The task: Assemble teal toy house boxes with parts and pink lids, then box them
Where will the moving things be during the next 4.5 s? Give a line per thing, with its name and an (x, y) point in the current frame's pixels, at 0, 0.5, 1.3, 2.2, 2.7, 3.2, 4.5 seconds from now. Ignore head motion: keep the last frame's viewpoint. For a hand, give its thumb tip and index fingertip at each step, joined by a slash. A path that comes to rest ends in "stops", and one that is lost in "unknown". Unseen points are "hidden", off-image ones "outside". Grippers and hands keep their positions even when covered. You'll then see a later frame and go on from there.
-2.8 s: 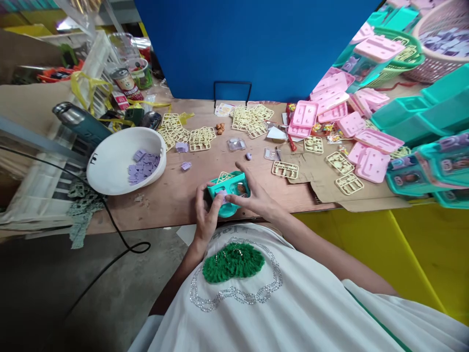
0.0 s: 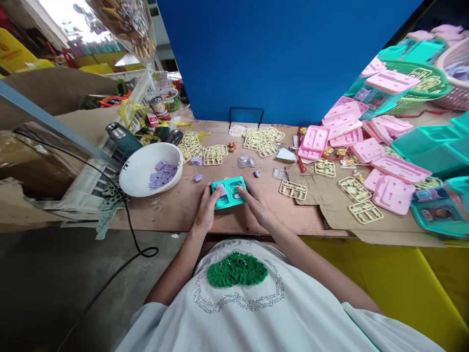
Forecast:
teal toy house box with yellow parts and purple door: (229, 193) (230, 193) (227, 196) (236, 120) (211, 120) (216, 127) (218, 146)
left hand: (219, 186)/(218, 181) (216, 190)/(216, 182) (225, 201)/(213, 178) (217, 136)/(215, 127) (212, 147)/(211, 148) (212, 146)/(197, 123) (220, 165)/(204, 146)
right hand: (237, 186)/(234, 176) (225, 193)/(235, 171) (230, 202)/(236, 168) (230, 134)/(241, 109) (208, 127)/(215, 109) (214, 137)/(217, 111) (221, 155)/(218, 129)

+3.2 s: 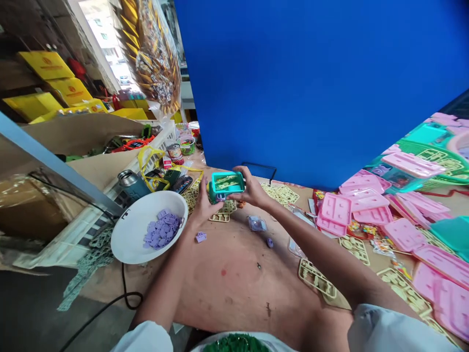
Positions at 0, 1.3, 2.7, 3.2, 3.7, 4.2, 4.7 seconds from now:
teal toy house box with yellow parts and purple door: (227, 186) (228, 213) (231, 254) (230, 259) (231, 260) stops
left hand: (221, 201)/(208, 176) (227, 230)/(212, 204) (222, 267)/(213, 238) (218, 273)/(215, 238) (217, 277)/(210, 236) (217, 275)/(211, 238) (213, 260)/(207, 233)
right hand: (225, 197)/(231, 170) (231, 229)/(231, 197) (252, 188)/(250, 190) (249, 187)/(252, 184) (252, 181)/(254, 177) (253, 177)/(252, 177) (252, 177)/(255, 181)

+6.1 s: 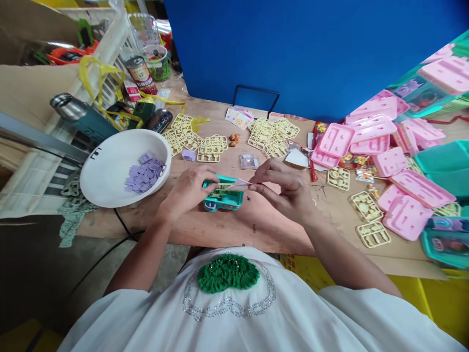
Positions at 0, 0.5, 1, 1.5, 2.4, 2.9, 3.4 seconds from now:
teal toy house box with yellow parts and purple door: (224, 194) (222, 193) (223, 191) (222, 191) (222, 196) (223, 204) (223, 204)
small sticker sheet: (239, 186) (228, 191) (252, 171) (225, 188) hidden hidden hidden
left hand: (214, 183)/(220, 185) (214, 187)/(219, 185) (213, 185)/(218, 184) (209, 185)/(219, 181) (224, 204)/(217, 174) (74, 120)/(38, 115) (113, 120)/(73, 111)
right hand: (249, 186)/(247, 188) (237, 190)/(237, 192) (257, 175)/(258, 179) (233, 186)/(230, 191) (244, 187)/(237, 191) (249, 202)/(242, 205) (250, 216)/(242, 218)

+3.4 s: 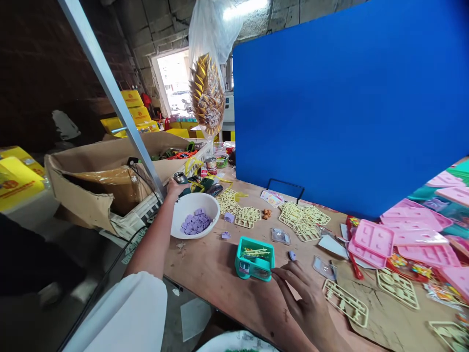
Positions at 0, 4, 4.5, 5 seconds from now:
dark teal thermos bottle: (181, 183) hidden outside outside

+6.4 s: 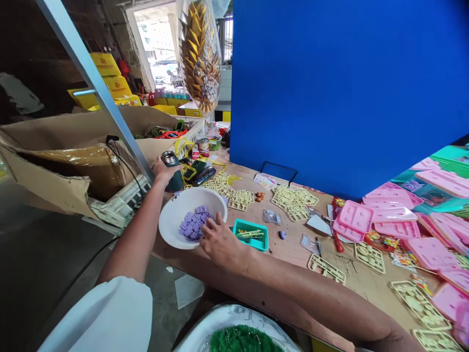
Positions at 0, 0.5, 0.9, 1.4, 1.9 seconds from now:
teal toy house box with yellow parts and purple door: (251, 236) (251, 236) (251, 236) (256, 204) (239, 166)
right hand: (203, 244)/(205, 246) (196, 232)/(196, 231) (256, 213)/(258, 221) (253, 212)/(255, 188) (238, 169)/(240, 159)

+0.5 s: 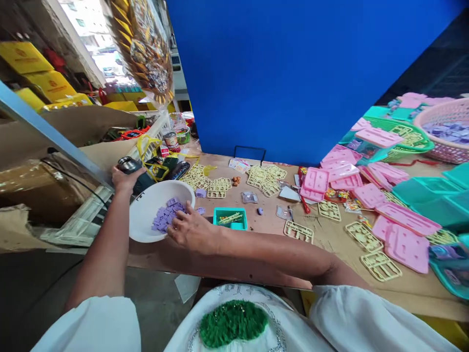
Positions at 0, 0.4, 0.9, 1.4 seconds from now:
teal toy house box with yellow parts and purple door: (230, 220) (230, 220) (230, 189) (211, 155)
right hand: (174, 232)/(176, 231) (229, 198)/(233, 205) (229, 197)/(227, 175) (211, 158)/(211, 148)

